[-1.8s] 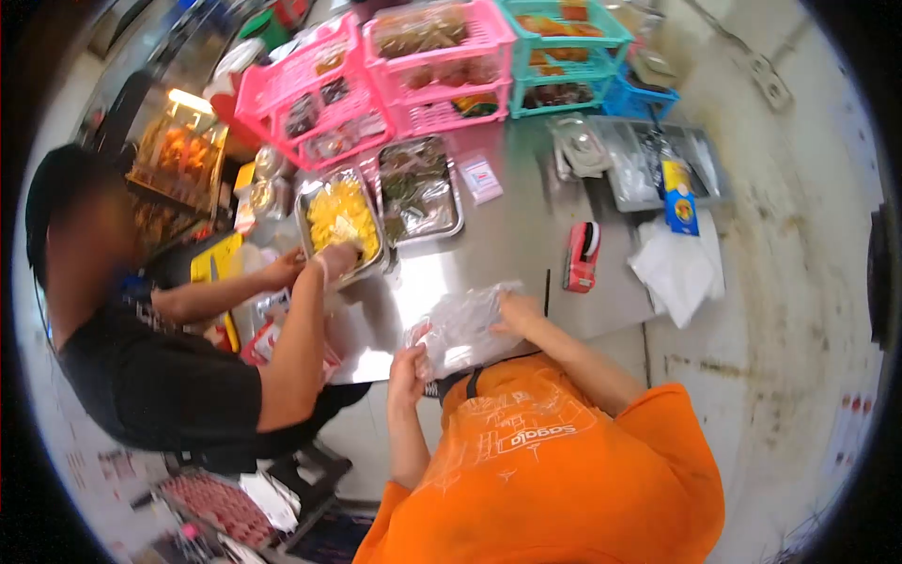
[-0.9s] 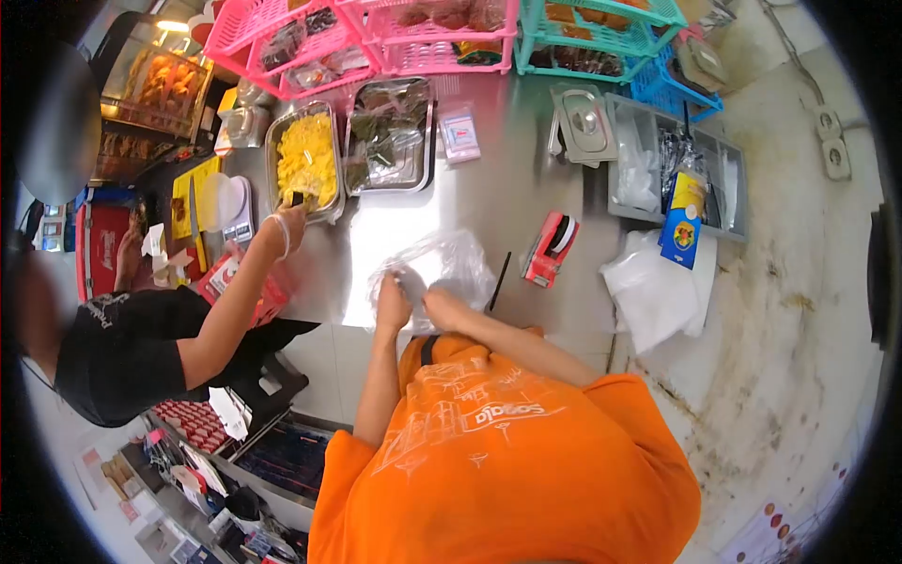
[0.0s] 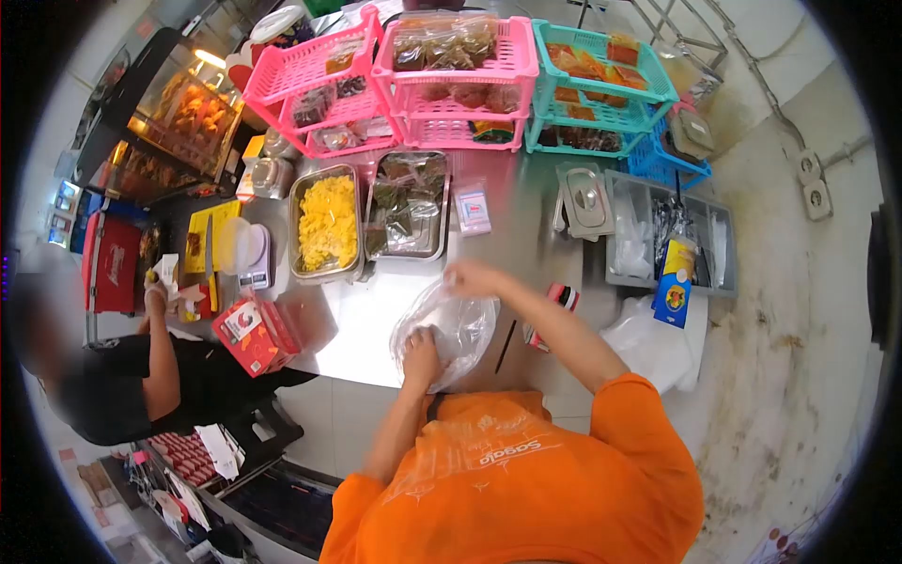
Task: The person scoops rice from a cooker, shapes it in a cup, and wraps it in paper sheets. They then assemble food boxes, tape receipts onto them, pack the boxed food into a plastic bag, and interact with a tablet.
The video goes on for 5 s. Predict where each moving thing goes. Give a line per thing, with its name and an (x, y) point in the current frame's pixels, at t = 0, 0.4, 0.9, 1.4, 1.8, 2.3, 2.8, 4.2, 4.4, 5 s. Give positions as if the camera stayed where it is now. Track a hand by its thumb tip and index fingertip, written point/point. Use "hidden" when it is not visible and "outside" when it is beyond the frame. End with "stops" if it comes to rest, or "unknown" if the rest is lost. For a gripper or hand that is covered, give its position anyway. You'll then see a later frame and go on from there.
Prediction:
clear plastic bag: (450, 331) (443, 337) (438, 343) (438, 340) stops
small packet of red sauce: hidden hidden hidden hidden hidden hidden (478, 96) (490, 350) (483, 351) (421, 413)
small packet of red sauce: hidden hidden hidden hidden hidden hidden hidden (471, 345) (460, 349) (365, 408)
left hand: (449, 361)/(429, 327) (415, 382)/(400, 366) (406, 364)/(397, 350) (406, 378)/(396, 365) (397, 378)/(388, 366) (425, 371)/(417, 353) (402, 396)/(393, 384) (485, 346)/(488, 337) (477, 357)/(475, 343) (362, 398)/(369, 395)
right hand: (450, 293)/(450, 278) (461, 98)/(473, 95) (496, 100)/(490, 104) (461, 91)/(478, 91) (480, 101)/(475, 101) (491, 92)/(485, 100) (473, 86)/(484, 91) (497, 317)/(493, 284) (489, 325)/(486, 309) (422, 402)/(422, 400)

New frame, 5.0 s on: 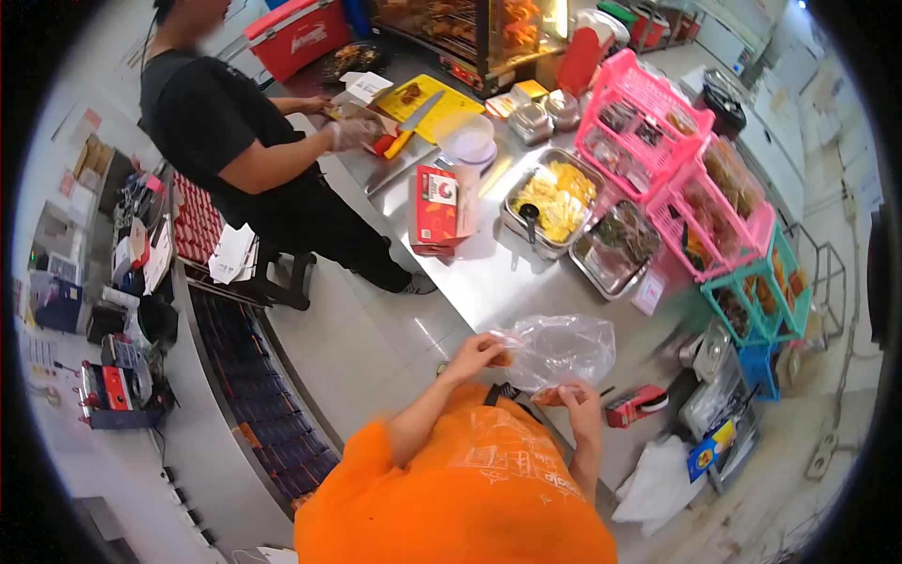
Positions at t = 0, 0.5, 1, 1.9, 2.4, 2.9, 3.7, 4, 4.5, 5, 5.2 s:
small packet of red sauce: (550, 396) (455, 379) (457, 372) (607, 396) hidden hidden hidden hidden hidden hidden hidden
small packet of red sauce: (498, 355) (362, 421) (370, 401) (411, 405) (444, 407) (513, 347) (519, 308) stops
left hand: (502, 346)/(505, 348) (356, 415)/(360, 419) (372, 400)/(372, 405) (437, 392)/(438, 395) (453, 413)/(450, 411) (506, 354)/(504, 339) (374, 385)/(364, 393) (328, 305)/(328, 314) (360, 60)/(363, 59) outside outside
right hand: (562, 389)/(559, 387) (458, 374)/(456, 373) (460, 369)/(462, 370) (615, 394)/(610, 395) (572, 321)/(581, 310) (532, 335)/(532, 336) (394, 316)/(398, 310) (362, 277)/(367, 273) (367, 195)/(372, 192) (395, 151)/(399, 153) (393, 148)/(397, 150)

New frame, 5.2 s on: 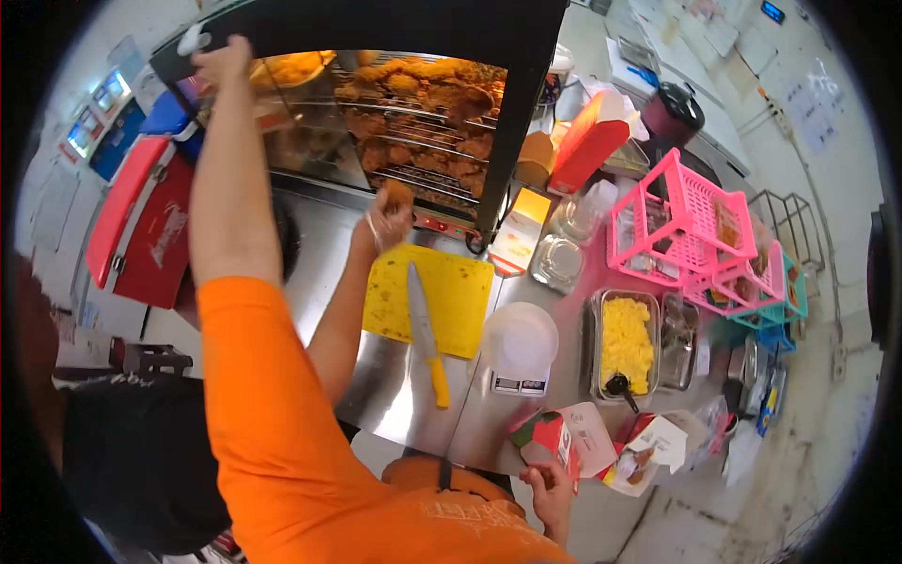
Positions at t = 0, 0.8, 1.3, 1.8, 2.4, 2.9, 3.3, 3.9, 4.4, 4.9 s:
white paper receipt: (193, 39) (208, 95) (376, 397) (489, 407) (649, 550) (695, 509) (696, 489) (702, 469) stops
black pen: (699, 460) (699, 460) (699, 460) (699, 460) (699, 460) (699, 460) (699, 460) (716, 474) (703, 475) (708, 477)
sliding glass door of food warmer: (303, 120) (303, 122) (421, 136) (413, 151) (413, 151) hidden hidden hidden hidden hidden
left hand: (237, 35)/(196, 57) (220, 104)/(223, 91) (377, 410)/(366, 384) (482, 442)/(461, 392) (670, 538)/(677, 520) (679, 526)/(703, 499) (685, 505)/(701, 479) (692, 484)/(703, 464) (690, 482)/(705, 456) (692, 480)/(705, 452)
right hand: (532, 472)/(531, 467) (352, 147)/(336, 127) (356, 141)/(356, 120) (485, 431)/(486, 422) outside (653, 541)/(642, 550) (699, 477)/(703, 475) (708, 483)/(709, 482) (695, 471)/(697, 472) (700, 471)/(701, 472)

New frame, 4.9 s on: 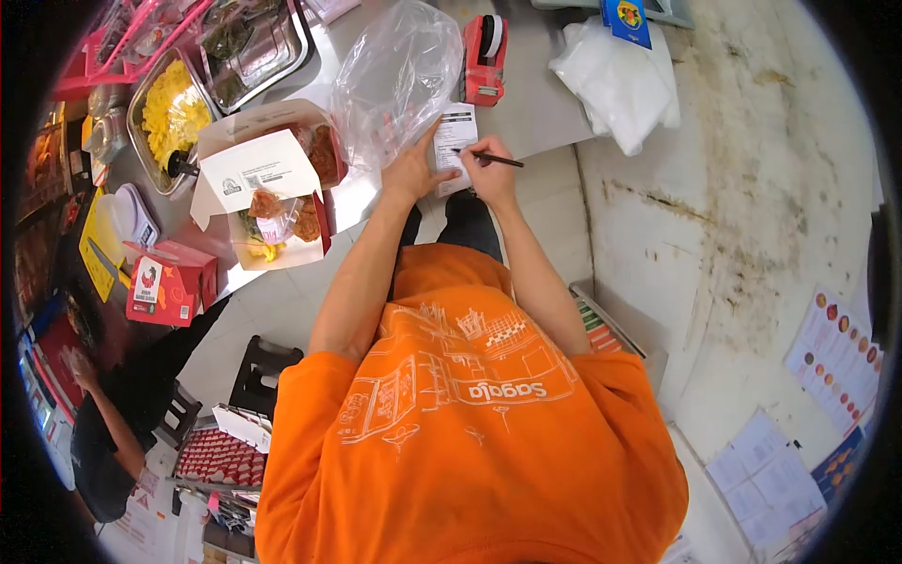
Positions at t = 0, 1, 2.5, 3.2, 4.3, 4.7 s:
white and red chicken meal box: (276, 216) (276, 216) (281, 238) (276, 239) (294, 228) (292, 221)
white paper receipt: (455, 144) (453, 139) (442, 163) stops
black pen: (492, 158) (475, 175) (455, 148) stops
left hand: (457, 176)/(439, 115) (449, 185)/(447, 126) (235, 262)/(230, 252) (254, 267)/(225, 226) (295, 261)/(264, 210) (300, 249)/(267, 204)
right hand: (460, 152)/(469, 153) (459, 170)/(466, 167) (314, 239)/(318, 229) (291, 244)/(302, 210) (492, 75)/(503, 70) (482, 103)/(482, 107)

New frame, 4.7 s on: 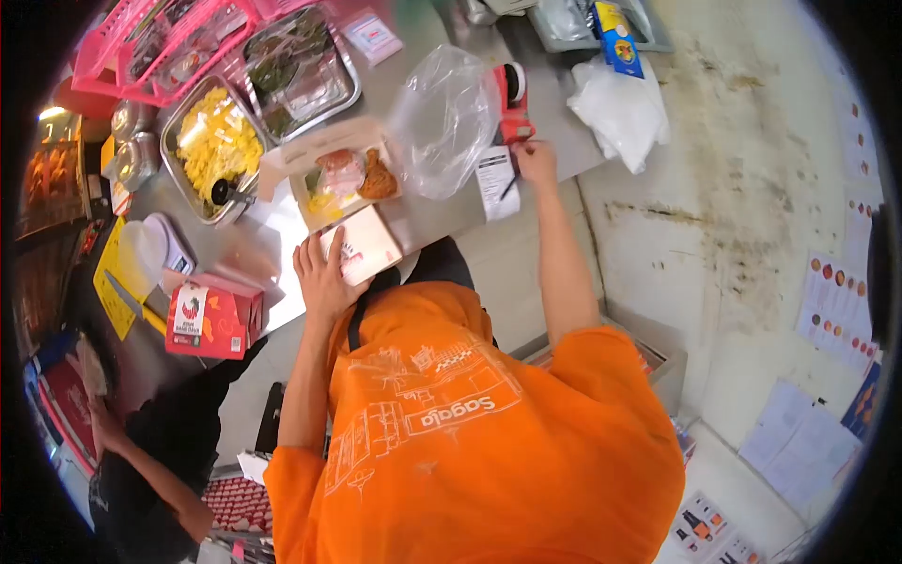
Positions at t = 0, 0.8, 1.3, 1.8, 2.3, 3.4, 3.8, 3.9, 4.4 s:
white and red chicken meal box: (345, 178) (345, 178) (346, 174) (344, 255) (353, 264) (349, 257) (368, 253) stops
white and red chicken meal box: (357, 248) (371, 235) stops
left hand: (369, 274)/(339, 229) (366, 276)/(333, 229) (305, 211)/(298, 208) (296, 289)/(278, 279) (308, 304)/(298, 294) (339, 309)/(328, 262) (378, 288)/(350, 237) (380, 289)/(356, 235) (383, 280)/(355, 229)
right hand: (517, 139)/(517, 143) (376, 270)/(386, 271) (388, 175)/(398, 177) (387, 259)/(391, 255) (378, 263)/(381, 243) (378, 294)/(344, 270) (500, 142)/(509, 129) (532, 113)/(532, 117) (506, 154)/(503, 157)

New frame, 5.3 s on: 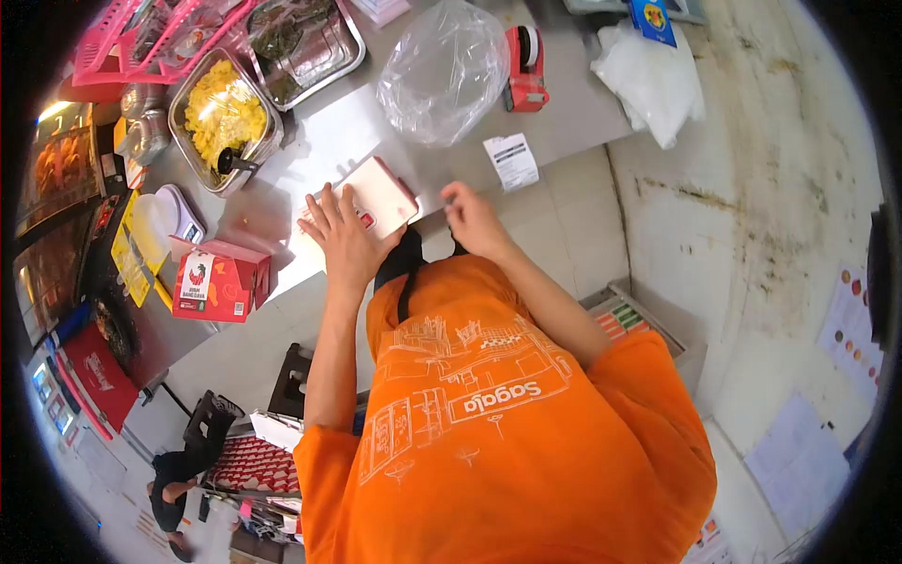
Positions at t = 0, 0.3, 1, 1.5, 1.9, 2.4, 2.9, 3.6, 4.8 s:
white and red chicken meal box: (364, 206) (357, 215) (348, 222) (348, 222) (355, 220) (341, 203) hidden hidden (340, 212)
white paper receipt: (512, 162) (512, 162) (512, 166) (414, 247) (389, 228) (367, 226) hidden hidden (369, 218)
black pen: hidden hidden hidden hidden hidden hidden (549, 181) (499, 216) (331, 134)
left hand: (395, 233)/(345, 187) (418, 230)/(381, 180) (509, 163)/(505, 156) (447, 278)/(446, 271) (319, 268)/(314, 259) (306, 217)/(314, 215) (490, 268)/(488, 262) (473, 230)/(468, 229) (301, 213)/(303, 211)
right hand: (448, 205)/(450, 196) (535, 83)/(540, 83) (524, 141)/(521, 135) (356, 199)/(350, 181) (366, 185)/(384, 171) (366, 180)/(387, 154) (494, 311)/(510, 316) (507, 290)/(518, 294) (364, 210)/(384, 161)

